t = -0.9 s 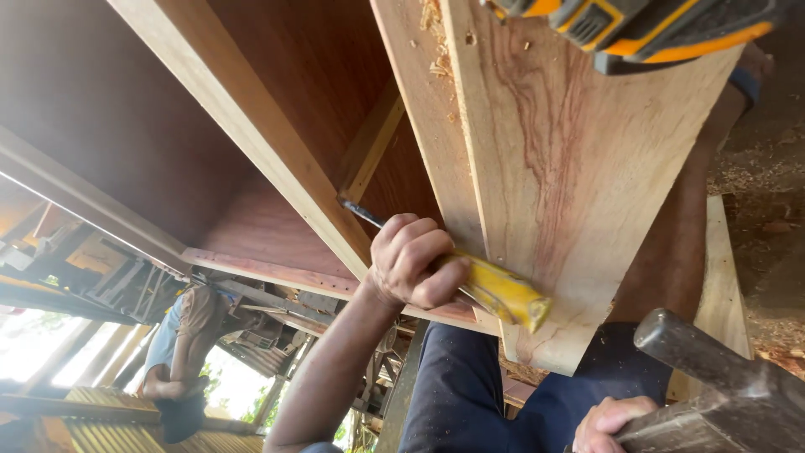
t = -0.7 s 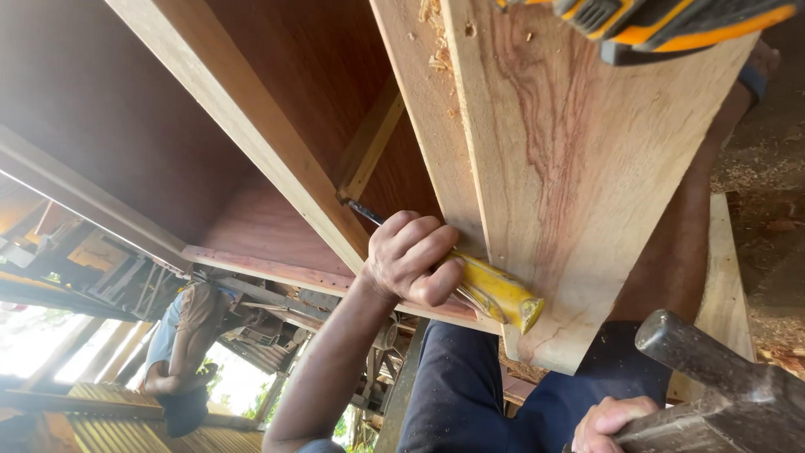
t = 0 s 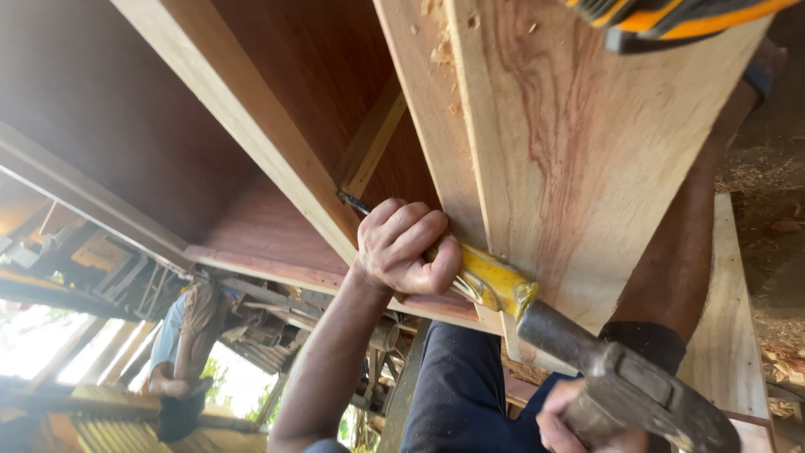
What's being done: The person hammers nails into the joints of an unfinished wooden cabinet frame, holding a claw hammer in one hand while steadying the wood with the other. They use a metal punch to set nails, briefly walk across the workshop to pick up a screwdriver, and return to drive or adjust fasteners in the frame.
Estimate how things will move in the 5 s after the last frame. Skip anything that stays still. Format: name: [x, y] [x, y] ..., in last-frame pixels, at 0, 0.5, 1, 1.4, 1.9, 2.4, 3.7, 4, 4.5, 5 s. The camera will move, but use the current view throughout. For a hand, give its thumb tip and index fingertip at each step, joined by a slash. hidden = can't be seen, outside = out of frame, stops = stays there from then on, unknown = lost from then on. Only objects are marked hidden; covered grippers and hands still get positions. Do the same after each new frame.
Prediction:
yellow-handled chisel: [468, 267] [454, 286] [350, 250] [388, 260] [451, 190] [506, 129] [351, 179] [349, 180] [358, 185] [355, 183]
dark claw hammer: [616, 400] [619, 398] [759, 334] [757, 211] [729, 241] [654, 172] [730, 179] [717, 184] [691, 197] [778, 227]
left hand: [453, 234]/[456, 246] [480, 295]/[456, 259] [380, 271]/[325, 186] [386, 283]/[385, 252] [407, 237]/[393, 220] [385, 158]/[413, 132] [441, 175]/[438, 143] [445, 169]/[441, 144] [439, 165]/[428, 149] [445, 161]/[422, 145]
right hand: [575, 443]/[587, 441] [617, 404]/[602, 415] [720, 317]/[716, 335] [709, 249]/[706, 263] [705, 199]/[709, 195] [625, 223]/[637, 205] [664, 237]/[679, 226] [650, 242]/[662, 228] [667, 244]/[640, 223] [733, 230]/[704, 207]

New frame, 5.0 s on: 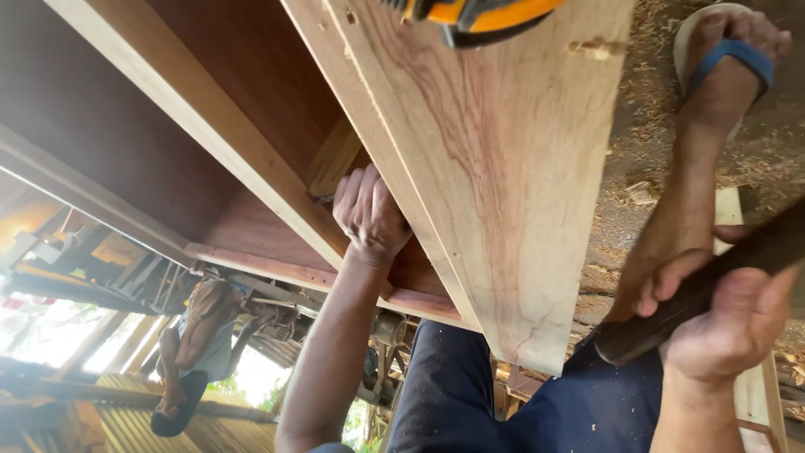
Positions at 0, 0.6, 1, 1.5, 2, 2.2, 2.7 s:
yellow-handled chisel: [326, 199] [321, 197] [333, 188] [325, 186] [320, 185] stops
dark claw hammer: [748, 260] [660, 205] [706, 220] [702, 223] [616, 232] [736, 258] [744, 237]
left hand: [417, 179]/[392, 163] [409, 174]/[390, 160] [421, 186]/[413, 162] [425, 177]/[416, 158] [410, 167]/[408, 158] [404, 167]/[402, 155] [408, 168]/[397, 152]
right hand: [701, 261]/[676, 235] [653, 255]/[643, 241] [683, 265]/[661, 244] [680, 265]/[657, 247] [628, 262]/[615, 241] [723, 265]/[686, 234] [767, 251]/[711, 238]

